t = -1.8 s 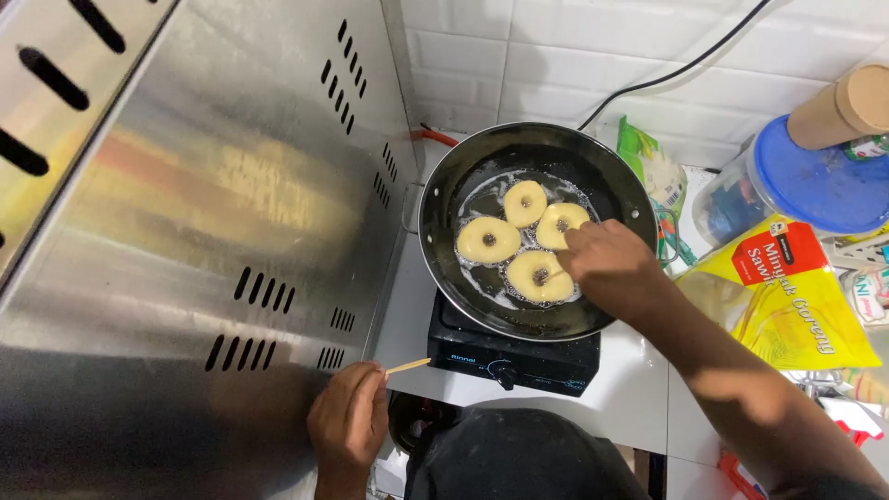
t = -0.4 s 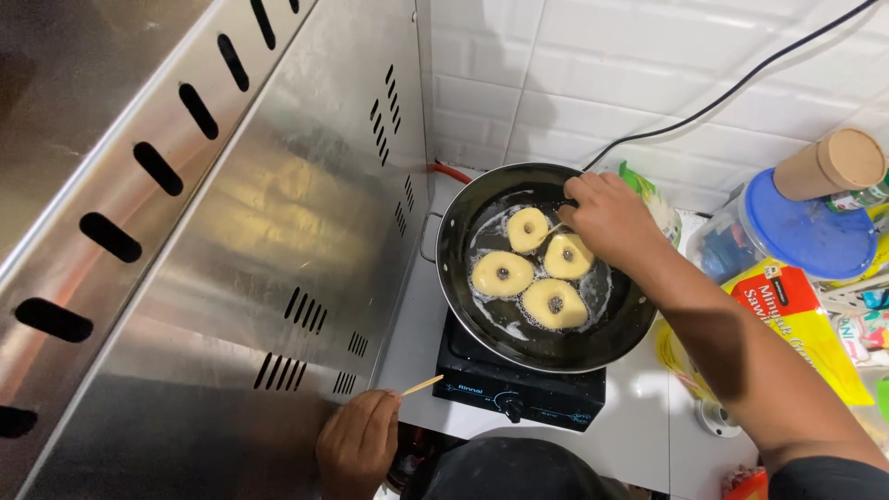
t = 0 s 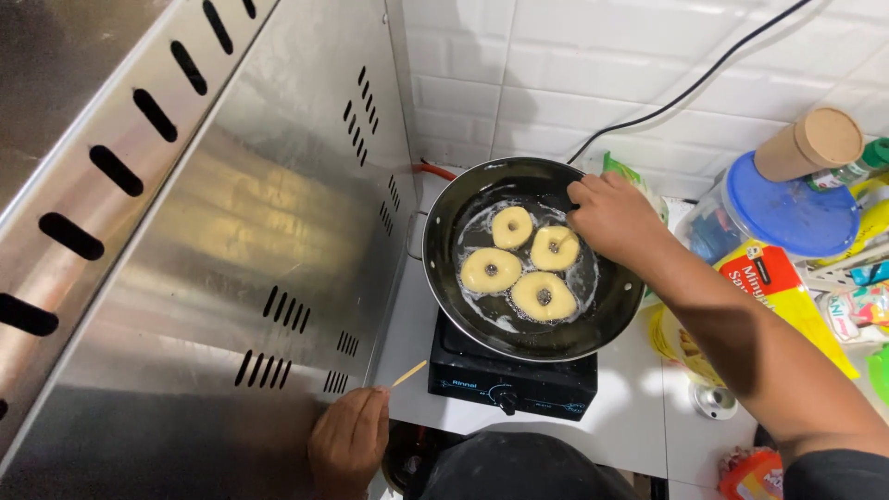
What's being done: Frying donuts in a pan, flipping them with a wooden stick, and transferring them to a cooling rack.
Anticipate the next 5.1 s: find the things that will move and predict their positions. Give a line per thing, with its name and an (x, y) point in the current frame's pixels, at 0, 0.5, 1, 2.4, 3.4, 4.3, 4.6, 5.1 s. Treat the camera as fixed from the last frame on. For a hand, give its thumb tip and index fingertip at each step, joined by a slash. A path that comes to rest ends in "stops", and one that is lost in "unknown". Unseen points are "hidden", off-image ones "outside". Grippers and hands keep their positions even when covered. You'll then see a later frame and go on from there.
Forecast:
wooden stick: (408, 374) (414, 381) (430, 380) (417, 382) outside outside outside (602, 463)
wooden stick: (564, 240) (585, 231) (547, 263) (616, 317) outside outside outside outside
left hand: (390, 395)/(383, 393) (397, 400)/(394, 400) (410, 397)/(407, 395) (406, 390)/(405, 386) outside outside outside (605, 494)/(605, 485)
right hand: (589, 223)/(593, 230) (605, 223)/(612, 223) (595, 263)/(586, 274) (645, 331)/(637, 349) outside outside outside outside

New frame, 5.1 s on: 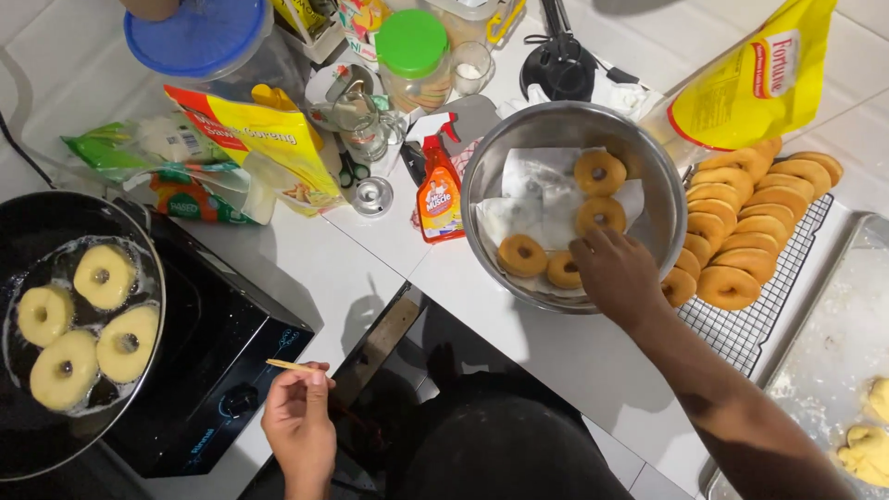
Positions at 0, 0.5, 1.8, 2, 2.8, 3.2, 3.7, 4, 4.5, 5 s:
wooden stick: (289, 365) (300, 398) (290, 389) (328, 314) (337, 237) (313, 239) (319, 243) (278, 283) (266, 336) (236, 403)
wooden stick: (542, 318) (526, 247) (664, 246) (768, 294) (721, 325) (718, 314) (653, 272) (617, 249) (563, 213) (581, 254)
golden fried donut: (522, 256) (519, 252) (631, 246) (735, 276) (717, 308) (715, 297) stops
left hand: (318, 376)/(312, 371) (328, 402)/(327, 403) (326, 388)/(325, 393) (360, 331)/(354, 333) (363, 260)/(356, 260) (343, 260)/(336, 262) (344, 262)/(343, 267) (310, 298)/(305, 300) (303, 343)/(297, 346) (278, 400)/(273, 403)
right hand: (579, 254)/(582, 252) (553, 239)/(552, 244) (676, 250)/(673, 254) (779, 298)/(773, 299) (727, 339)/(721, 339) (731, 332)/(722, 335) (640, 273)/(633, 273) (587, 257)/(589, 263) (571, 244)/(575, 249) (580, 251)/(575, 256)

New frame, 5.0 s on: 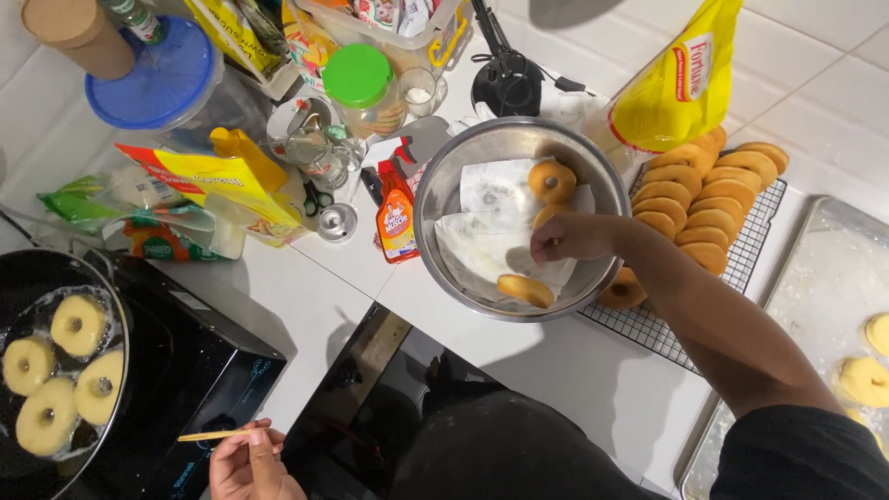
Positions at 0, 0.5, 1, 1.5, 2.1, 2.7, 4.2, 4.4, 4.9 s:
wooden stick: (213, 435) (283, 308) (313, 266) (265, 286) (231, 342) (213, 429) (257, 385) (299, 343) (355, 334)
wooden stick: (542, 261) (696, 307) (688, 347) (653, 296) (604, 226) (561, 216) hidden (764, 251) (769, 326)
golden fried donut: (525, 290) (664, 294) (681, 325) (666, 317) stops
golden fried donut: (551, 218) (551, 218) (551, 218) (551, 218) (551, 218) (556, 225) (618, 259) (712, 254) (735, 315)
left hand: (254, 429)/(250, 432) (313, 322)/(309, 323) (340, 288)/(336, 289) (294, 303)/(291, 306) (266, 354)/(262, 355) (254, 424)/(250, 427) (294, 392)/(289, 394) (335, 354)/(329, 357) (387, 343)/(379, 346)
right hand: (540, 258)/(536, 264) (709, 304)/(702, 312) (699, 360)/(689, 369) (693, 352)/(684, 354) (627, 230)/(628, 240) (569, 213)/(572, 219) (657, 234)/(646, 239) (772, 252)/(765, 249) (788, 326)/(773, 335)

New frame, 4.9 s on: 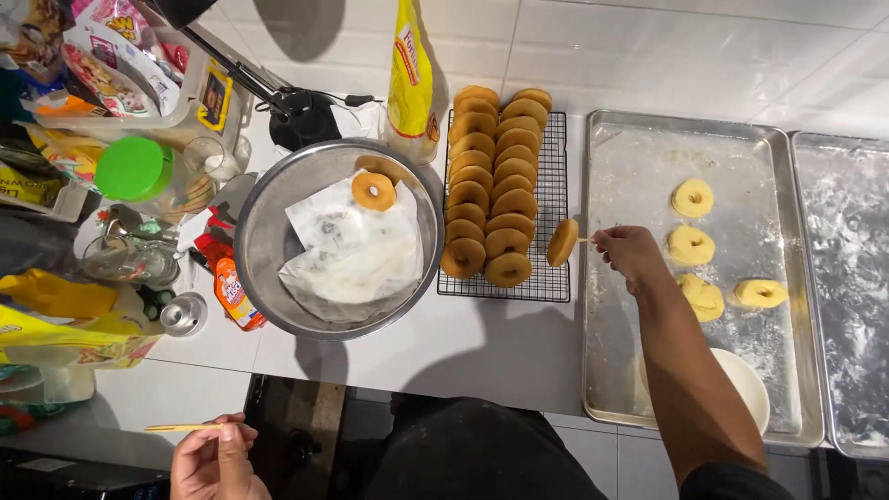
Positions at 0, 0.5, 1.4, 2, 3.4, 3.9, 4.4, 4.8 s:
wooden stick: (183, 428) (159, 467) outside outside hidden hidden outside outside
wooden stick: (586, 240) (567, 240) (363, 195) (362, 199) (579, 192) (563, 190) (578, 181) (352, 176)
golden fried donut: (563, 242) (540, 252) (540, 252) (540, 252) (540, 252) (540, 252) (540, 252) hidden
golden fried donut: (372, 190) (372, 190) (364, 197) (361, 191) (562, 195) (546, 201) (543, 207) hidden
left hand: (225, 420)/(222, 427) (208, 456)/(206, 459) outside outside unknown
right hand: (598, 234)/(592, 246) (578, 229)/(577, 242) (368, 188)/(374, 195) (390, 197)/(370, 200) (592, 191)/(584, 190) (573, 181)/(570, 185) (611, 180)/(600, 176) (383, 191)/(373, 185)

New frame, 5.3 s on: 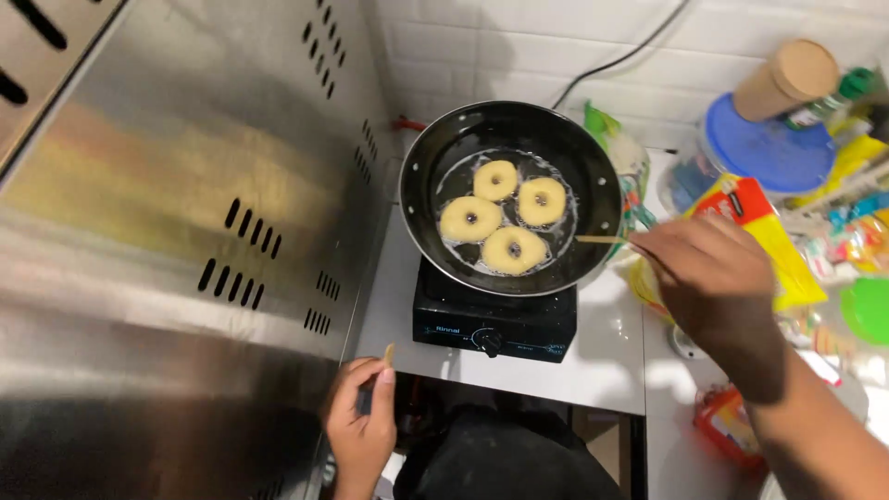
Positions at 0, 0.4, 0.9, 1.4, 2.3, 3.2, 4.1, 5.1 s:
wooden stick: (388, 356) (338, 406) (332, 434) (326, 449) (323, 429) (332, 422) stops
wooden stick: (601, 239) (505, 197) (503, 181) (501, 161) (556, 174) (540, 211) (540, 129) (526, 239)
small ring donut: (495, 179) (495, 179) (495, 179) (482, 149) (465, 183) stops
ring donut: (542, 201) (542, 201) (542, 201) (542, 201) (542, 201) (530, 187) (502, 166) (502, 166)
left hand: (386, 373)/(388, 367) (343, 414)/(344, 414) (337, 443)/(340, 439) (331, 460)/(334, 456) (333, 437)/(331, 436) (338, 432)/(339, 427) stops
right hand: (638, 237)/(633, 243) (557, 187)/(548, 196) (524, 170)/(540, 184) (524, 152)/(532, 164) (583, 169)/(565, 172) (573, 214)/(572, 222) (574, 135)/(583, 143) (555, 226)/(558, 231)

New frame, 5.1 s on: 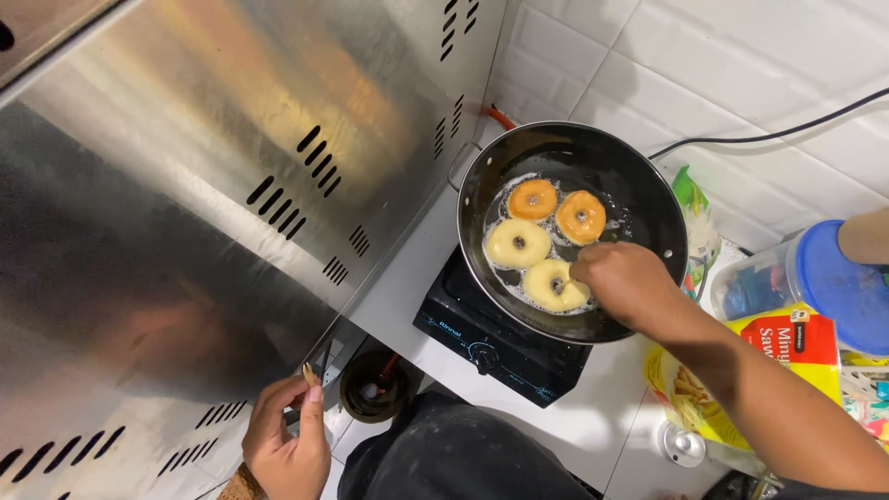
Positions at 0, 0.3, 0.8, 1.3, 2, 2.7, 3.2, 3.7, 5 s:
wooden stick: (308, 375) (306, 379) (306, 379) (312, 371) (310, 372) (306, 377) (311, 372) (305, 373) (335, 344)
wooden stick: (565, 282) (573, 290) (594, 278) (613, 244) (536, 243) (535, 273) (543, 267) (552, 229) (606, 213)
large ring donut: (556, 285) (559, 293) (581, 305) (593, 263) (596, 279) stops
large ring donut: (518, 243) (518, 243) (518, 243) (518, 243) (521, 251) (524, 283) (528, 288) (532, 251) (532, 251)
left hand: (313, 388)/(315, 384) (310, 391)/(311, 388) (312, 392)/(311, 388) (318, 384)/(317, 380) (315, 385)/(314, 384) (311, 389)/(308, 388) (315, 383)/(317, 381) (311, 384)/(309, 385) (336, 359)/(339, 358)
right hand: (600, 281)/(602, 288) (595, 270)/(594, 283) (607, 264)/(605, 272) (658, 236)/(633, 241) (571, 243)/(552, 239) (550, 253)/(546, 267) (555, 253)/(552, 256) (572, 215)/(560, 226) (635, 231)/(620, 228)

